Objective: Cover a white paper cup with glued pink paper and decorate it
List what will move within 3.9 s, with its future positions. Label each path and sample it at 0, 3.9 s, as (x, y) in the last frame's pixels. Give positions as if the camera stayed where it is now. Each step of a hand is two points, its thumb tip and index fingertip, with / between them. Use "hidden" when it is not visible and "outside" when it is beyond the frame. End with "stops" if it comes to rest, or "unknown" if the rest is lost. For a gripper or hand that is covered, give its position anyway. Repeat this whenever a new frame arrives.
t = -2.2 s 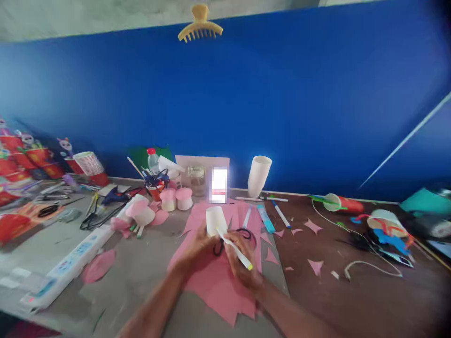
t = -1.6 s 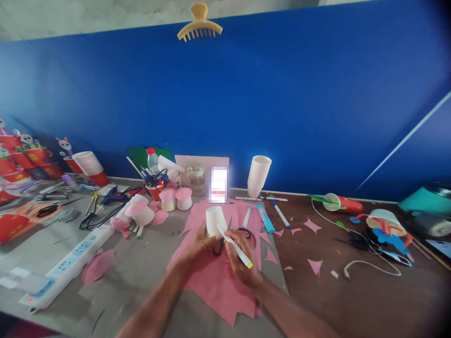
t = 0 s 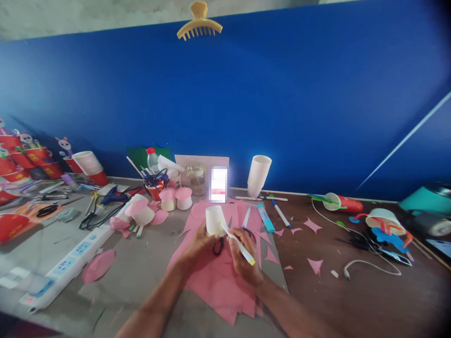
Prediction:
white marker with yellow end: (241, 248) (235, 261)
right hand: (232, 238)/(228, 233) (224, 252)/(220, 235)

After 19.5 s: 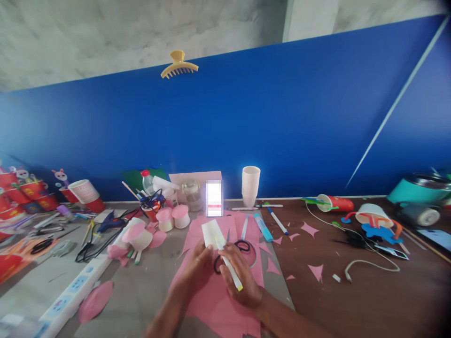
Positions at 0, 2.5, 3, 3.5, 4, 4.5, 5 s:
white marker with yellow end: (232, 272) (235, 266) (237, 265) (228, 282) (226, 278) (228, 277) (229, 274)
left hand: (217, 246)/(218, 246) (223, 251)/(222, 245) stops
right hand: (225, 266)/(218, 254) (228, 259)/(220, 250) (232, 259)/(225, 248) (221, 276)/(212, 263) (220, 275)/(213, 261) (221, 272)/(213, 258) (223, 270)/(215, 258)

